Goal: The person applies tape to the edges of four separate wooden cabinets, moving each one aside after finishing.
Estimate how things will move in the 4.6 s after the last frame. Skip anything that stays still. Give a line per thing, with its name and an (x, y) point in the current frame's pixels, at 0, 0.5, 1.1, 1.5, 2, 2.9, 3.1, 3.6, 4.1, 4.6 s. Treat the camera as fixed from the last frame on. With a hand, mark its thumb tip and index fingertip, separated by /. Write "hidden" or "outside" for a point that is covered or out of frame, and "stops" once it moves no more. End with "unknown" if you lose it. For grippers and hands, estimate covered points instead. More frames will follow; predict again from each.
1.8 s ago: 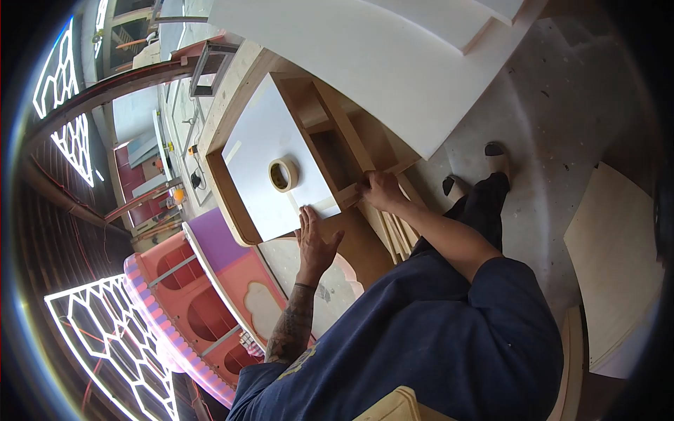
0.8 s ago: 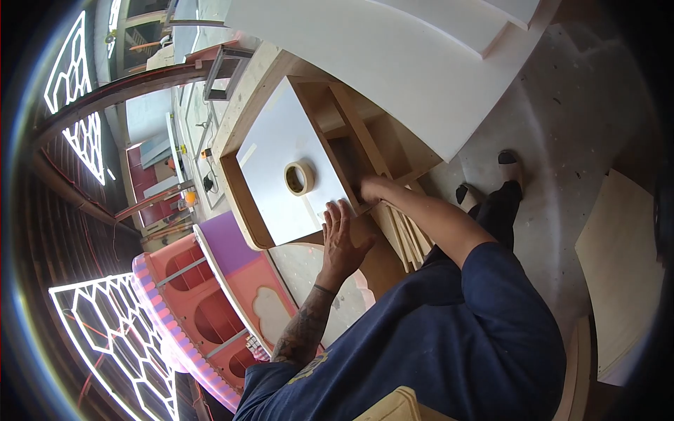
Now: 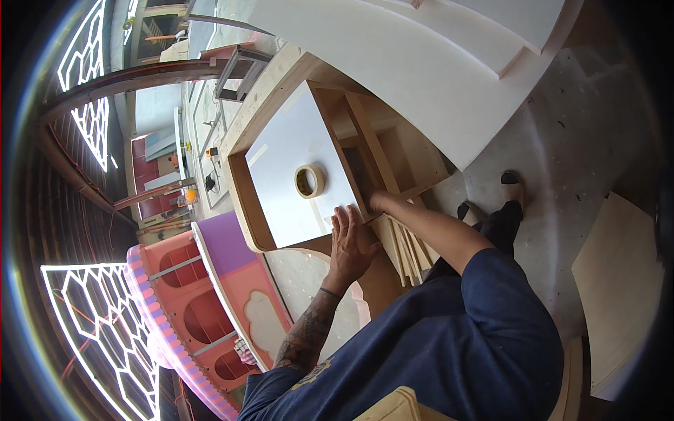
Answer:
left hand: (378, 245)/(348, 206) (378, 245)/(349, 206) (378, 242)/(344, 208) (358, 245)/(327, 218) (364, 250)/(334, 221) (367, 244)/(337, 215) (358, 244)/(334, 217) (359, 245)/(335, 216) (369, 244)/(345, 215) (359, 241)/(328, 214)
right hand: (357, 204)/(353, 200) (351, 202)/(360, 211) (349, 202)/(359, 205) (345, 207)/(364, 200) (342, 216)/(366, 193) (345, 213)/(365, 206) (349, 209)/(369, 204) (351, 207)/(362, 209) (351, 206)/(360, 212) (353, 204)/(365, 206)

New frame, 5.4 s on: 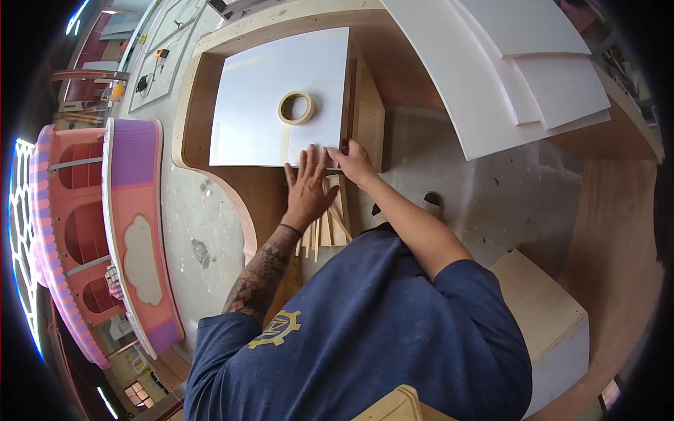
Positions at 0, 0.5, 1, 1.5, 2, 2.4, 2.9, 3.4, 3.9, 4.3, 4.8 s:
left hand: (331, 187)/(319, 147) (320, 187)/(307, 150) (306, 190)/(297, 152) (318, 189)/(311, 151) (330, 191)/(319, 151) (305, 183)/(286, 148) (330, 184)/(310, 147) (331, 182)/(311, 147) (335, 175)/(310, 148) (343, 169)/(316, 153) (431, 276)/(430, 275)
right hand: (327, 150)/(337, 149) (327, 150)/(342, 150) (326, 146)/(338, 154) (324, 146)/(343, 148) (326, 148)/(342, 148) (332, 148)/(345, 142) (328, 149)/(338, 144) (326, 153)/(342, 148) (376, 172)/(376, 172) (441, 186)/(445, 189) (455, 218)/(460, 216)

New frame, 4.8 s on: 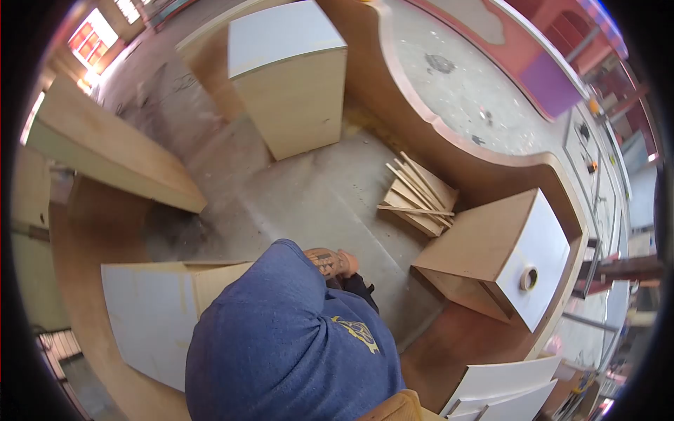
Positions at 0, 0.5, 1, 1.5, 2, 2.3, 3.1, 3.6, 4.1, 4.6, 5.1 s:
left hand: (347, 276)/(345, 274) (305, 294)/(304, 291) (318, 356)/(313, 348) (215, 375)/(207, 362) (181, 370)/(168, 359) (182, 369)/(169, 358) (184, 373)/(168, 367) (184, 374)/(168, 366) (179, 372)/(165, 365) (168, 376)/(175, 366) (167, 382)/(170, 373)
right hand: (400, 329)/(395, 332) (389, 324)/(389, 328) (372, 335)/(374, 335) (345, 354)/(351, 350) (327, 375)/(332, 374) (326, 381)/(331, 379) (309, 379)/(317, 374) (298, 375)/(304, 370) (317, 382)/(325, 377) (325, 391)/(332, 389) (321, 388)/(327, 385)

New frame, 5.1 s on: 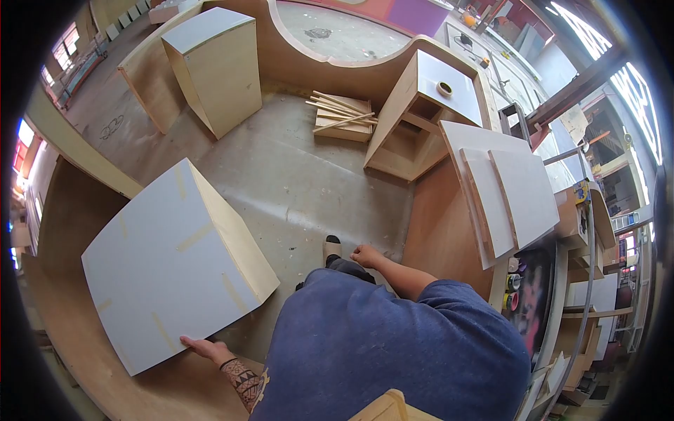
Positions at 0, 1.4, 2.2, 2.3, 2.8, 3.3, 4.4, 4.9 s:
left hand: (180, 337)/(183, 335) (178, 354)/(182, 340) (190, 341)/(194, 337) (198, 337)/(201, 333) (197, 337)/(200, 333) (205, 235)/(187, 237) (266, 138)/(262, 136) (271, 120)/(267, 118)
right hand: (349, 256)/(354, 256) (357, 259)/(360, 259) (353, 261)/(356, 261) (355, 263)/(357, 263) (360, 261)/(363, 260) (361, 224)/(363, 227) (369, 138)/(372, 143) (413, 98)/(409, 105)

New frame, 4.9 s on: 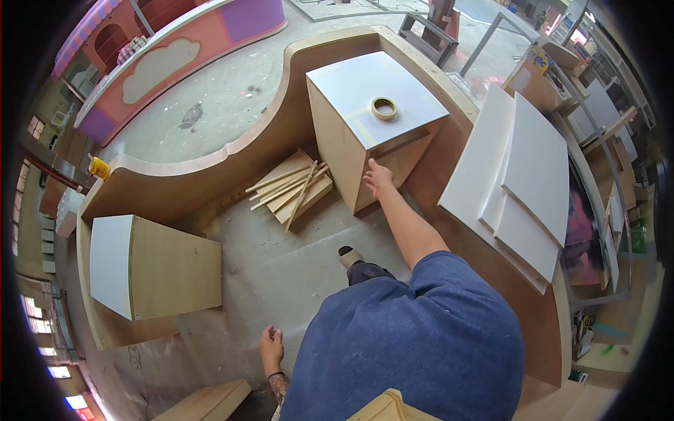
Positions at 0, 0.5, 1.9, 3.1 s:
roll of masking tape: (384, 108) (384, 108) (384, 108) (227, 228)
left hand: (279, 331)/(271, 326) (281, 289)/(275, 288) (277, 245)/(272, 245) (252, 342)/(252, 342)
right hand: (366, 160)/(366, 166) (377, 141)/(378, 152) (435, 110)/(441, 117) (229, 230)/(238, 225)

